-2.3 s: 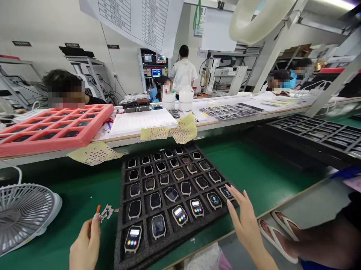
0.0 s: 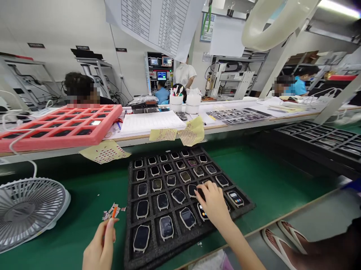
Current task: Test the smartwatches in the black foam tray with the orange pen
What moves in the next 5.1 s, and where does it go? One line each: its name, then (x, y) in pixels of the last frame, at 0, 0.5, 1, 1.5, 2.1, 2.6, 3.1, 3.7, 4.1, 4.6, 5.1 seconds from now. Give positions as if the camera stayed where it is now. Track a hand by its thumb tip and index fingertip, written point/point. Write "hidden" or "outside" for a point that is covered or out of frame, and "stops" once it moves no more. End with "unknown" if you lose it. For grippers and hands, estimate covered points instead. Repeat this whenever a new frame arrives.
orange pen: (114, 214) (163, 216) (178, 214) (179, 214) (181, 216) (177, 211) (108, 213) (154, 214) (191, 221) (190, 222) (154, 222)
silver smartwatch: (192, 191) (185, 194) (182, 207) (184, 208) (187, 209) (185, 210) (195, 185) (195, 190) stops
silver smartwatch: (203, 212) (203, 212) (203, 212) (203, 212) (203, 212) (203, 212) (203, 212) (203, 210) (196, 214) (194, 217) (197, 210)
left hand: (113, 222)/(116, 229) (159, 223)/(165, 227) (177, 219)/(181, 236) (178, 219)/(181, 237) (179, 220)/(182, 238) (177, 215)/(179, 231) (121, 210)/(113, 227) (152, 220)/(156, 222) (190, 222)/(193, 241) (189, 223)/(192, 244) (161, 220)/(159, 235)
right hand: (198, 189)/(198, 191) (182, 188)/(181, 186) (174, 197)/(175, 202) (180, 195)/(184, 203) (181, 197)/(182, 203) (179, 197)/(183, 209) (191, 183)/(190, 182) (196, 207)/(202, 210) (190, 200)/(190, 204) (188, 203)/(189, 206) (194, 203)/(194, 203)

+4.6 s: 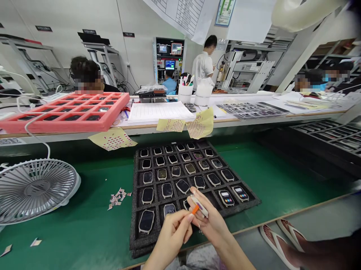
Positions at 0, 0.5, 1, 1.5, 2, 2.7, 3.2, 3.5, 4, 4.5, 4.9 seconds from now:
orange pen: (195, 211) (159, 208) (114, 205) (171, 213) (186, 211) (185, 214) (172, 211) (132, 209) (108, 209) (166, 219) (166, 219)
silver smartwatch: (199, 206) (201, 200) (206, 201) (209, 202) stops
left hand: (194, 211)/(195, 230) (167, 206)/(164, 219) (121, 202)/(118, 203) (173, 213)/(176, 225) (185, 214)/(189, 231) (185, 214)/(189, 233) (181, 211)/(181, 226) (143, 205)/(141, 217) (116, 204)/(115, 207) (164, 221)/(169, 238) (165, 221)/(170, 237)
right hand: (194, 192)/(194, 196) (199, 193)/(198, 193) (188, 203)/(190, 203) (182, 208)/(182, 206) (188, 193)/(186, 197) (187, 194)/(188, 200) (183, 194)/(180, 195) (184, 196)/(184, 197) (163, 216)/(162, 211) (167, 200)/(165, 202) (166, 199)/(168, 207)

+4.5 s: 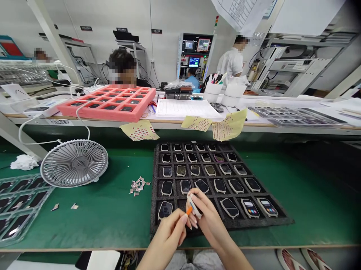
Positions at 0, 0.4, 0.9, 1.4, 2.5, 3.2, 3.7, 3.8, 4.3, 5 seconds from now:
orange pen: (188, 212) (188, 212) (190, 214) (141, 199) (174, 208) (177, 210) (160, 207) (155, 204) (131, 189) (229, 207)
silver smartwatch: (165, 211) (165, 211) (165, 211) (165, 211) (180, 204) (181, 205) (174, 207) (173, 205) (167, 210) (167, 209)
left hand: (187, 214)/(190, 230) (188, 214)/(191, 230) (189, 216)/(191, 235) (151, 196)/(148, 208) (173, 211)/(176, 228) (177, 212)/(179, 231) (170, 204)/(168, 216) (161, 204)/(159, 214) (138, 188)/(135, 196) (231, 208)/(228, 218)
right hand: (192, 194)/(188, 196) (191, 193)/(191, 201) (189, 196)/(187, 196) (188, 198)/(185, 197) (176, 191)/(174, 195) (175, 193)/(176, 198) (172, 197)/(170, 196) (176, 194)/(173, 194) (169, 207)/(167, 202) (248, 195)/(249, 198)

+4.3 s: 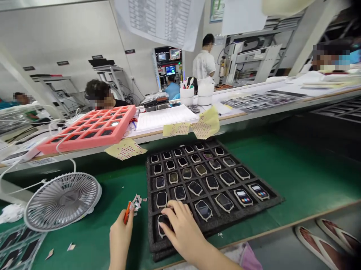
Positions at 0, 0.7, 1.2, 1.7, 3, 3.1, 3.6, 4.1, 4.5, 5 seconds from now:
orange pen: (127, 212) (219, 205) (246, 198) (250, 199) (162, 188) (216, 197) (233, 199) (240, 211) (224, 216) hidden
silver smartwatch: (243, 197) (241, 194) (251, 194) (248, 198) (246, 196) stops
silver smartwatch: (259, 191) (259, 191) (259, 191) (259, 191) (257, 188) (248, 189) (237, 195) (240, 206) (237, 212) (268, 184)
left hand: (134, 209)/(132, 219) (219, 206)/(221, 216) (247, 199)/(252, 216) (254, 200)/(252, 219) (169, 194)/(170, 198) (214, 198)/(218, 212) (235, 201)/(240, 220) (241, 212)/(246, 233) (237, 213)/(234, 228) unknown
right hand: (164, 221)/(162, 217) (236, 187)/(238, 190) (251, 179)/(245, 185) (248, 185)/(235, 184) (255, 178)/(251, 180) (252, 176)/(243, 178) (235, 181)/(232, 188) (238, 192)/(229, 194) (235, 198)/(230, 198) (261, 179)/(261, 181)

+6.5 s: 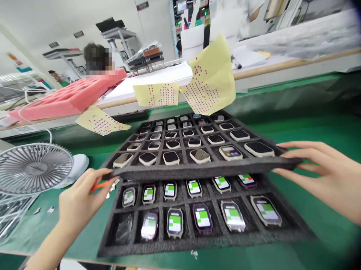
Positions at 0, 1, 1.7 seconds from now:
orange pen: (103, 184) (117, 166) (108, 220)
black foam tray of dark-screen watches: (185, 144) (156, 114) (156, 114)
black foam tray of green-screen watches: (195, 202) (182, 175) (185, 202)
left hand: (115, 178)/(109, 174) (123, 165)/(121, 168) (108, 221)/(110, 230)

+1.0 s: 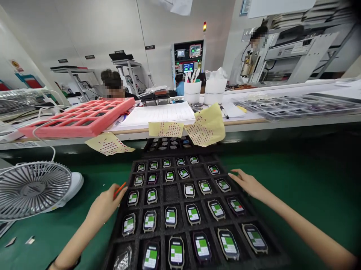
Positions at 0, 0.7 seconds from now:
orange pen: (120, 189) (107, 251)
black foam tray of green-screen watches: (182, 201) (185, 231)
left hand: (127, 188)/(123, 191) (107, 253)/(107, 265)
right hand: (228, 172)/(228, 172) (251, 211)/(241, 206)

